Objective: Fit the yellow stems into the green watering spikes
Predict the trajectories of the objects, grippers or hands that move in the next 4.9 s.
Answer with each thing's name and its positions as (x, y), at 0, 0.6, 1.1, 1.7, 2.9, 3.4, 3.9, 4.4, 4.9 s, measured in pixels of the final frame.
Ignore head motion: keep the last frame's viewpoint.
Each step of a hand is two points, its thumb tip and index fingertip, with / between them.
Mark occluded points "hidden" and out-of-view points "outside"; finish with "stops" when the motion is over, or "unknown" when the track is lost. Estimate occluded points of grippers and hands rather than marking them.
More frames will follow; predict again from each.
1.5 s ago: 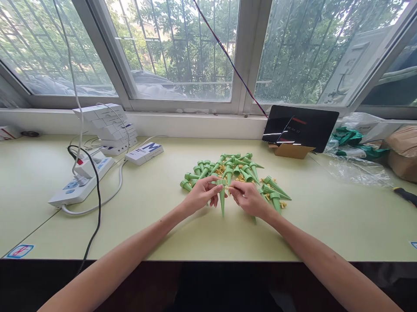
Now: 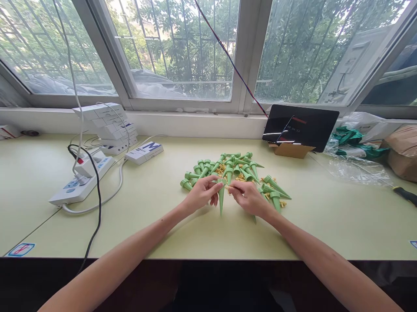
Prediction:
left hand: (224, 184)/(224, 185) (225, 185)/(222, 190) (225, 185)/(217, 192) (224, 185)/(220, 192) (224, 187)/(221, 192) (225, 188)/(224, 191) (226, 188)/(226, 190) (225, 184)/(226, 191) (225, 184)/(227, 187)

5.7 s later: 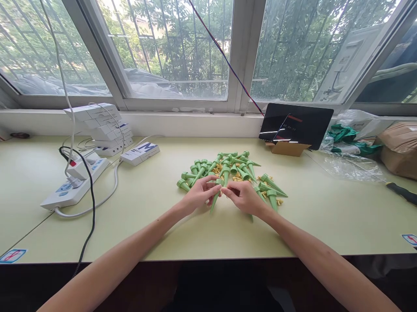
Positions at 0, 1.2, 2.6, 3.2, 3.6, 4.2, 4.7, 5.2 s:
yellow cross-shaped valve: (222, 191) (225, 198) stops
small yellow stem: hidden hidden hidden hidden hidden (237, 174) (229, 182) hidden
green watering spike: (251, 216) (251, 216) (243, 198) (243, 198) (243, 198) (243, 198) (241, 206) (241, 207)
left hand: (223, 186)/(223, 182) (221, 188)/(221, 189) (218, 185)/(218, 192) stops
right hand: (223, 189)/(232, 200) (231, 181)/(238, 191) (239, 173)/(236, 174) (241, 172)/(238, 177) (240, 173)/(237, 177) (239, 171)/(237, 174) (231, 178)/(232, 181) (230, 182)/(232, 186)

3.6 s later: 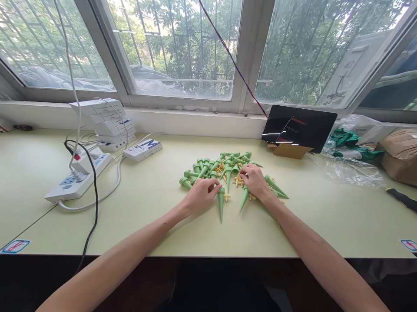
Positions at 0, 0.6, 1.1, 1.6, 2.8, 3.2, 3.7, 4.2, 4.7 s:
green watering spike: (221, 203) (221, 203) (221, 203) (221, 203) (221, 204) (221, 203) (220, 196) (218, 191) (217, 191)
yellow cross-shaped valve: (227, 198) (227, 198) (227, 198) (227, 198) (227, 197) (227, 196) (227, 190) (226, 184) (225, 184)
small yellow stem: hidden (239, 174) (231, 182) hidden hidden hidden (231, 188) (230, 184) (229, 185)
green watering spike: (245, 198) (245, 198) (243, 206) (242, 207) hidden (246, 213) stops
left hand: (221, 186)/(221, 191) (220, 185)/(220, 191) (221, 185)/(220, 191) (221, 186)/(220, 192) (224, 189)/(223, 190) (223, 189)/(222, 191) (221, 184)/(222, 185) (219, 181)/(220, 181) (219, 181)/(220, 180)
right hand: (242, 173)/(239, 177) (241, 171)/(239, 174) (234, 178)/(234, 181) (233, 181)/(234, 185) (232, 188)/(233, 192) (232, 185)/(232, 189) (232, 181)/(233, 185) (231, 183)/(228, 186) (230, 185)/(230, 188)

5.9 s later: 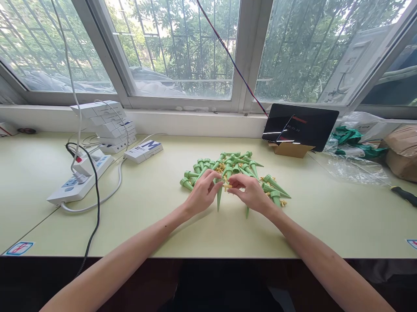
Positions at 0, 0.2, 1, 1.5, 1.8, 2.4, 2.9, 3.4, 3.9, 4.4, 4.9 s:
left hand: (222, 182)/(222, 183) (222, 182)/(222, 183) (223, 182)/(225, 180) (226, 188)/(226, 178) stops
right hand: (229, 190)/(228, 184) (229, 189)/(227, 184) (229, 186)/(228, 184) (231, 183)/(228, 185) (232, 181)/(229, 186) (230, 185)/(228, 184) (230, 184)/(228, 187) (229, 184)/(228, 185) (230, 183)/(230, 189) (228, 185)/(230, 187) (230, 183)/(232, 191)

